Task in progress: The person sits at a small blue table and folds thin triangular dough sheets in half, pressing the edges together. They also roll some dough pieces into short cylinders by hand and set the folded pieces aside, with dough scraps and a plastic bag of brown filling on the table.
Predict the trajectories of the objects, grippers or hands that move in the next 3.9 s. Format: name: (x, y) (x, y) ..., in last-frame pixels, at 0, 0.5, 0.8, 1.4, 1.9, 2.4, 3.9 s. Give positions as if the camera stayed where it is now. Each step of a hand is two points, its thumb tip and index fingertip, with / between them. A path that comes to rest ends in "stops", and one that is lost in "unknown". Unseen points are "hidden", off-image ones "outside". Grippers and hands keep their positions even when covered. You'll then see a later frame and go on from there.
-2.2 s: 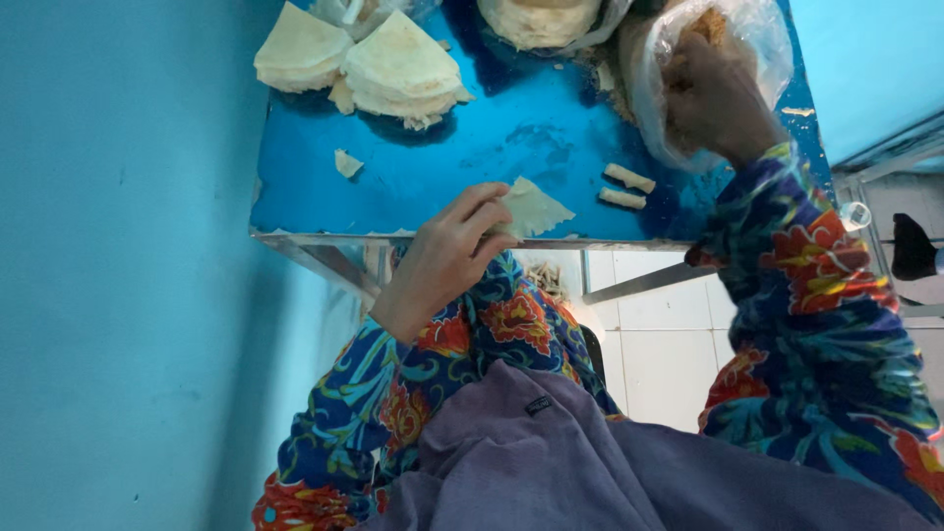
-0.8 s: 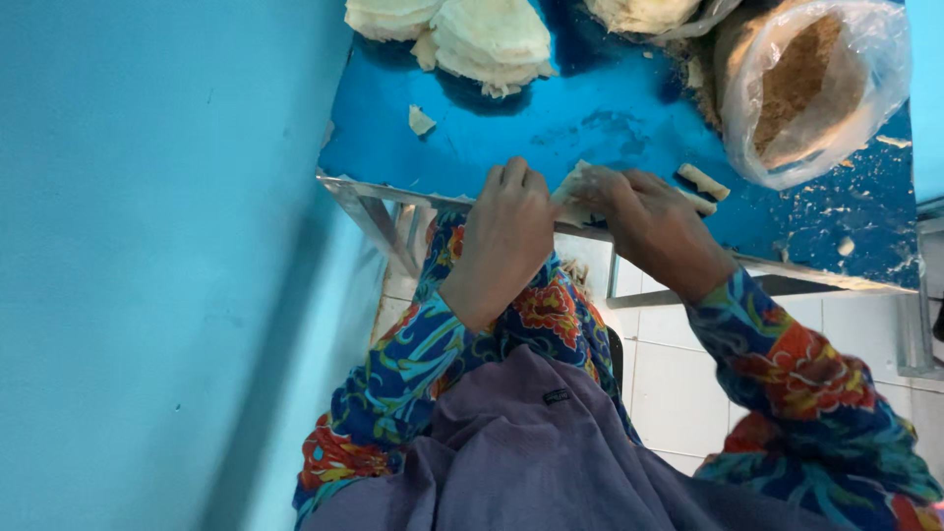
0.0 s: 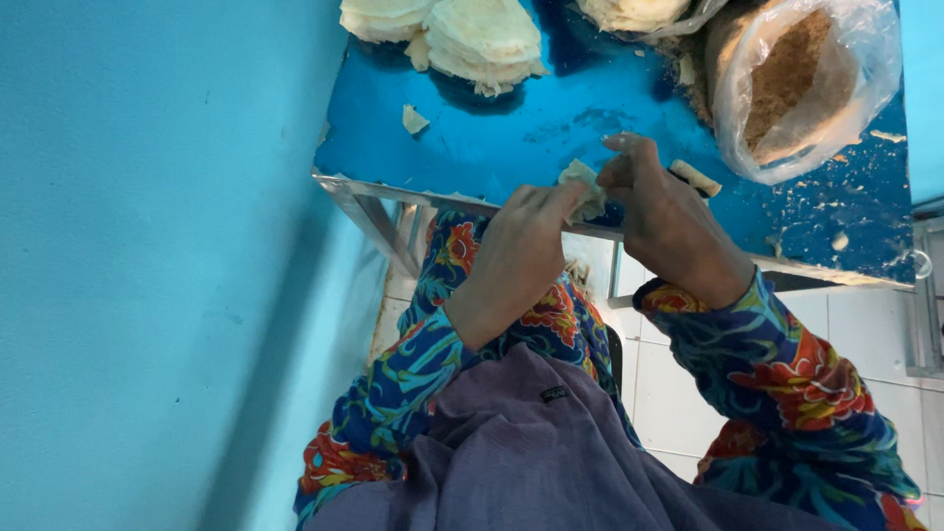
thin triangular dough sheet: (583, 192) (581, 179) (581, 173) hidden hidden (579, 168) hidden
left hand: (559, 223)/(579, 189) (563, 218)/(572, 204) (557, 201)/(568, 187) (557, 191)/(566, 174) (570, 187)/(563, 182) (553, 200)/(560, 187) (560, 203)/(552, 179)
right hand: (625, 196)/(616, 143) (594, 225)/(598, 154) (589, 223)/(588, 153) (587, 185)/(578, 117) (587, 185)/(582, 135) (595, 197)/(600, 150) (591, 204)/(593, 151)

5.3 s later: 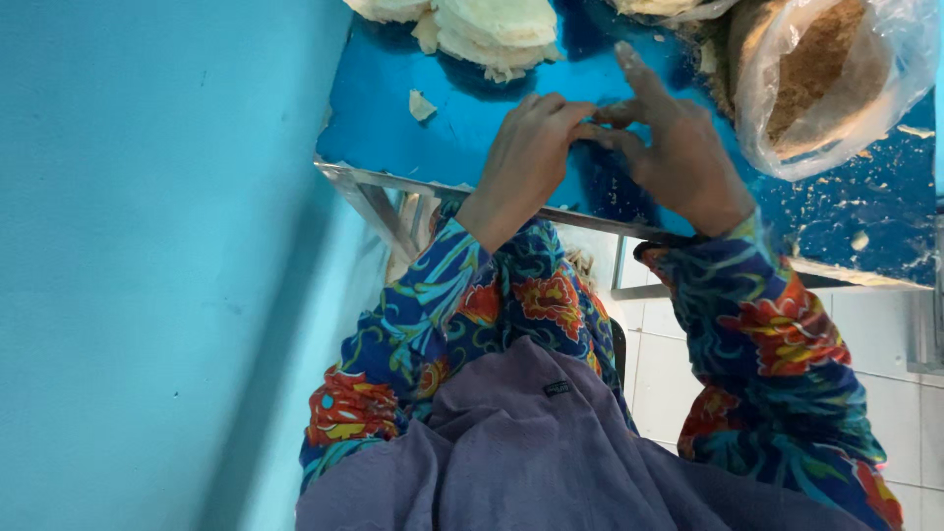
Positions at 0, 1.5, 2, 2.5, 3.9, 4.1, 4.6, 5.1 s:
thin triangular dough sheet: hidden (588, 151) (582, 162) (579, 166) (589, 171) (585, 166) stops
left hand: (577, 131)/(590, 111) (563, 166)/(580, 147) (549, 188)/(576, 170) (552, 189)/(575, 177) (546, 193)/(577, 173) (545, 194)/(574, 178) (555, 186)/(577, 166) (574, 164)/(569, 167)
right hand: (614, 136)/(623, 42) (666, 125)/(619, 106) (735, 161)/(706, 126) (932, 282)/(859, 232) (622, 158)/(572, 145) (632, 163)/(599, 132) (593, 189)/(590, 121) (594, 183)/(609, 107)

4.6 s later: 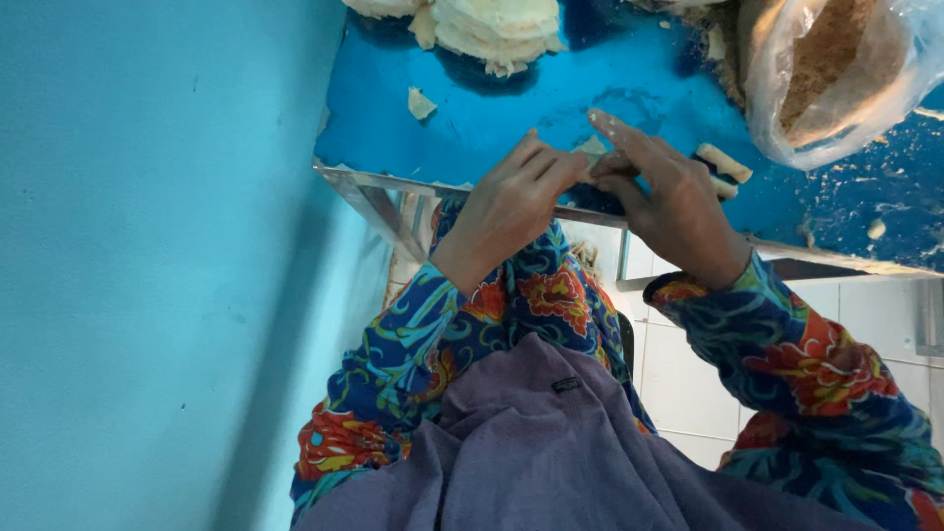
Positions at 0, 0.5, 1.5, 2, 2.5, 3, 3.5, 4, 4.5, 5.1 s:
thin triangular dough sheet: (590, 152) (588, 160) (601, 154) (593, 152) (597, 150) (593, 140) (589, 128) (570, 168) (721, 176) (760, 134)
left hand: (561, 182)/(584, 161) (580, 159)/(575, 162) (571, 164)/(581, 140) (566, 167)/(570, 161) (562, 161)/(552, 164) (574, 161)/(567, 135) (535, 116)/(534, 62) (531, 117)/(537, 75) (524, 125)/(534, 89) (527, 129)/(538, 97)
right hand: (601, 185)/(597, 116) (601, 179)/(616, 101) (606, 172)/(621, 106) (599, 169)/(611, 102) (605, 163)/(623, 97) (576, 177)/(621, 96) (598, 127)/(619, 42) (586, 169)/(583, 88) (753, 175)/(732, 116) (775, 144)/(794, 102)

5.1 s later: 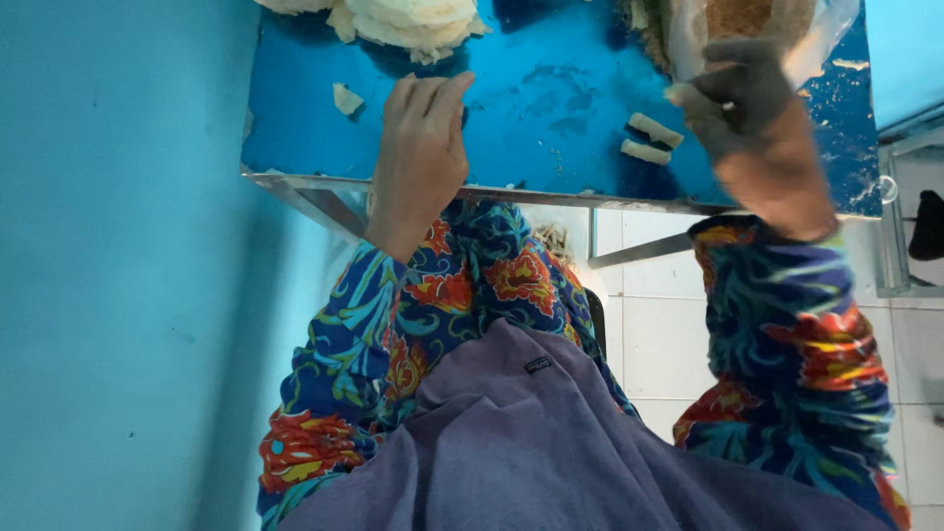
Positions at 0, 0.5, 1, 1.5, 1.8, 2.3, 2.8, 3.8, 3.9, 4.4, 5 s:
thin triangular dough sheet: (680, 96) (646, 128) (642, 308) hidden hidden hidden hidden hidden hidden hidden hidden
stack of triangular dough sheets: (411, 13) (411, 13) (411, 13) (411, 13) (411, 13) outside outside (624, 72) (594, 102) (493, 100) (493, 90)
left hand: (460, 112)/(466, 79) (456, 112)/(468, 82) (454, 114)/(465, 92) (458, 119)/(460, 102) (427, 69)/(423, 44) (437, 12)/outside (412, 28)/outside (360, 56)/(423, 20) (408, 57)/(452, 38) (371, 25)/(368, 4) outside
right hand: (696, 104)/(706, 61) (643, 148)/(658, 93) (651, 290)/(622, 282) (598, 234)/(607, 225) (630, 305)/(628, 294) (592, 179)/(599, 133) (430, 19)/outside (636, 79)/outside (606, 99)/outside (518, 49)/outside outside

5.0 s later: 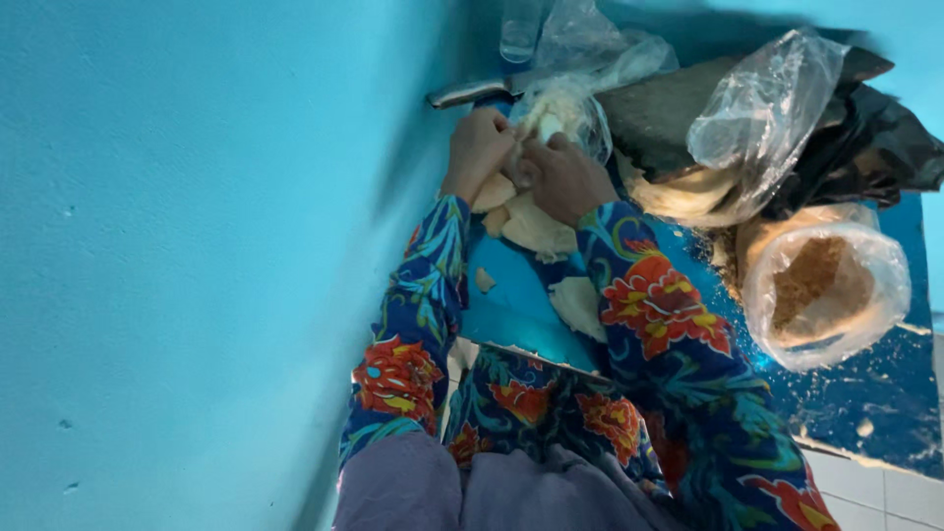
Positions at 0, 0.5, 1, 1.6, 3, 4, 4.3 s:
clear plastic bag of pale paste: (561, 125) (548, 135) (548, 141) stops
left hand: (519, 125)/(509, 128) (528, 109)/(511, 102) (521, 111)/(508, 85) (524, 137)/(510, 132) (540, 170)/(509, 150) (523, 173)/(517, 151) (528, 179)/(540, 176)
right hand: (530, 174)/(525, 152) (596, 129)/(593, 103) (581, 123)/(572, 119) (599, 140)/(586, 126) (595, 178)/(593, 168) (584, 163)/(577, 159) (579, 169)/(574, 165)

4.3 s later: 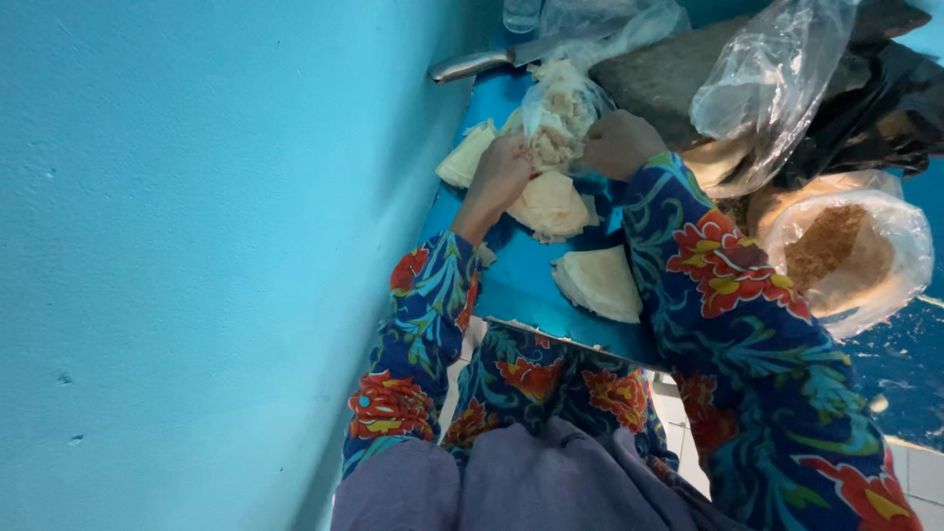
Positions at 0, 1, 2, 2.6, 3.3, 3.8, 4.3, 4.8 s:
stack of triangular dough sheets: (599, 282) (599, 282) (599, 282) (599, 282) (599, 282) (599, 282) (609, 300) (571, 296)
white plastic spoon: hidden (726, 182) (894, 446) (877, 435) (744, 273) (577, 119) stops
lump of pale paste: hidden (687, 153) (886, 412) (874, 411) (882, 407) stops
left hand: (533, 156)/(545, 151) (527, 156)/(524, 127) (501, 267)/(504, 240) (524, 283)/(529, 259) (528, 273)/(535, 253) (551, 267)/(552, 246) (591, 302)/(595, 268) (508, 259)/(569, 228)
right hand: (586, 144)/(581, 140) (744, 160)/(740, 156) (872, 461)/(883, 461) (864, 468)/(849, 465) (774, 312)/(779, 306) (599, 141)/(594, 113) (612, 296)/(624, 231) (596, 321)/(622, 244)

